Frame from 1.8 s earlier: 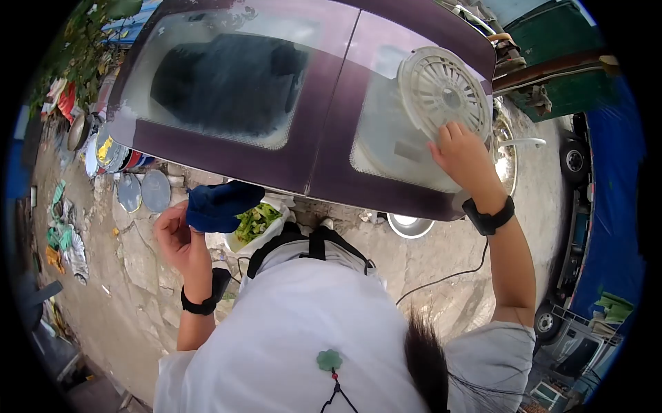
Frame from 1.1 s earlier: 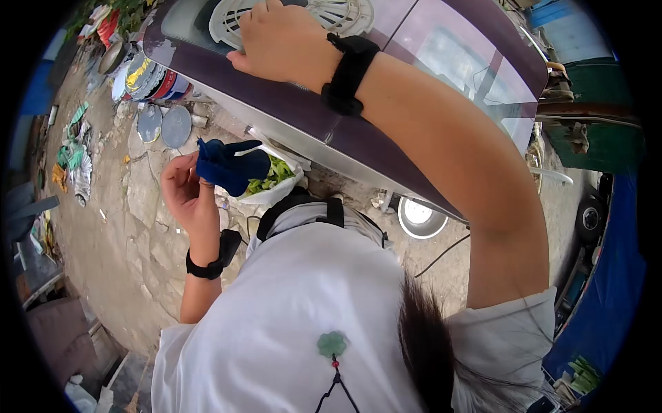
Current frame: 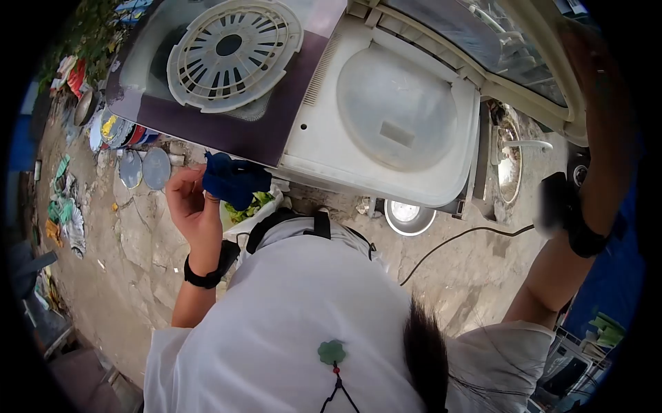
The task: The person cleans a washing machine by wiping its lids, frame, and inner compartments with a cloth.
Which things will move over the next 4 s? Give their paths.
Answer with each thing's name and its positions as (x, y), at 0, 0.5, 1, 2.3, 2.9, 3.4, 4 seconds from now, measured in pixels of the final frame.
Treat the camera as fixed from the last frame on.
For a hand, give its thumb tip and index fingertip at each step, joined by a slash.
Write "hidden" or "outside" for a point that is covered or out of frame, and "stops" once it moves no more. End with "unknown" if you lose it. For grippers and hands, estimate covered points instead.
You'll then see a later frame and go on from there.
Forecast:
dark blue cloth: (234, 180) (244, 178) (302, 150) (393, 8) outside outside outside
purple and cream washer lid with window: (486, 46) outside hidden (532, 20) outside hidden outside
left hand: (217, 183)/(196, 172) (221, 182)/(188, 165) (288, 149)/(251, 122) outside unknown

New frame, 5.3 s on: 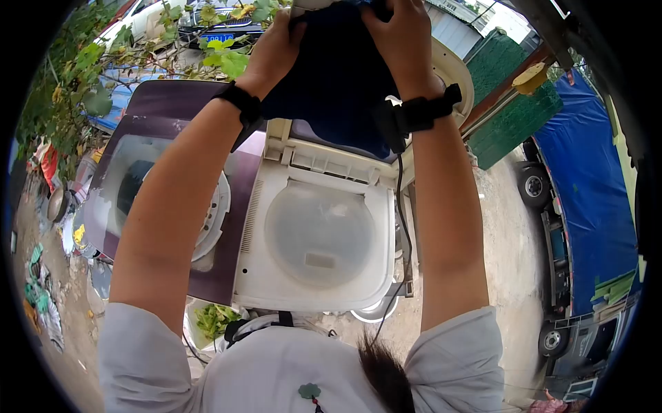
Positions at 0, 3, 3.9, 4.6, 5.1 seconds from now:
dark blue cloth: (336, 77) hidden (404, 129) (372, 107) (308, 82)
purple and cream washer lid with window: (372, 88) hidden (377, 93) (372, 82) (361, 80)

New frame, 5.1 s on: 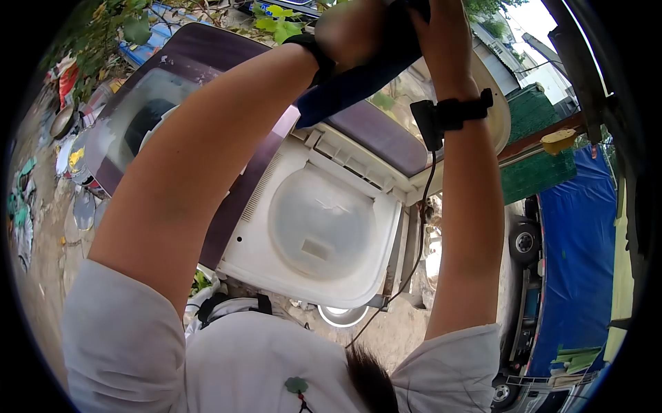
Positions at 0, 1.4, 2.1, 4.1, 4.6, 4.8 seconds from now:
dark blue cloth: (367, 74) (342, 107) (319, 121) hidden hidden hidden
left hand: (379, 30)/(382, 2) (381, 40)/(391, 7) (368, 9)/(378, 15) unknown
right hand: (416, 12)/outside (386, 47)/(385, 28) (340, 68)/(346, 39) unknown

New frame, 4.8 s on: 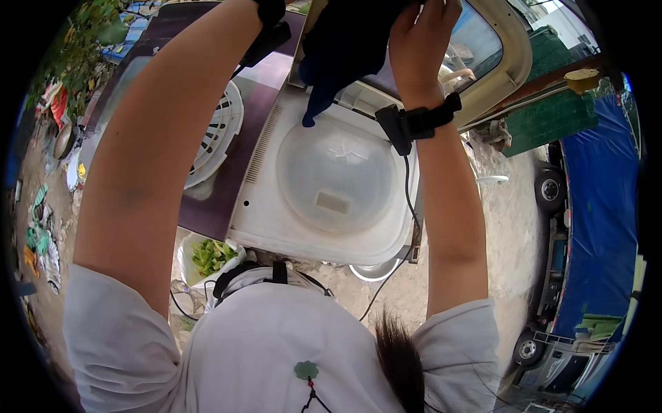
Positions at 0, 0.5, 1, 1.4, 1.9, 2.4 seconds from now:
dark blue cloth: hidden (325, 77) (338, 79) (387, 63) (415, 84) (467, 105)

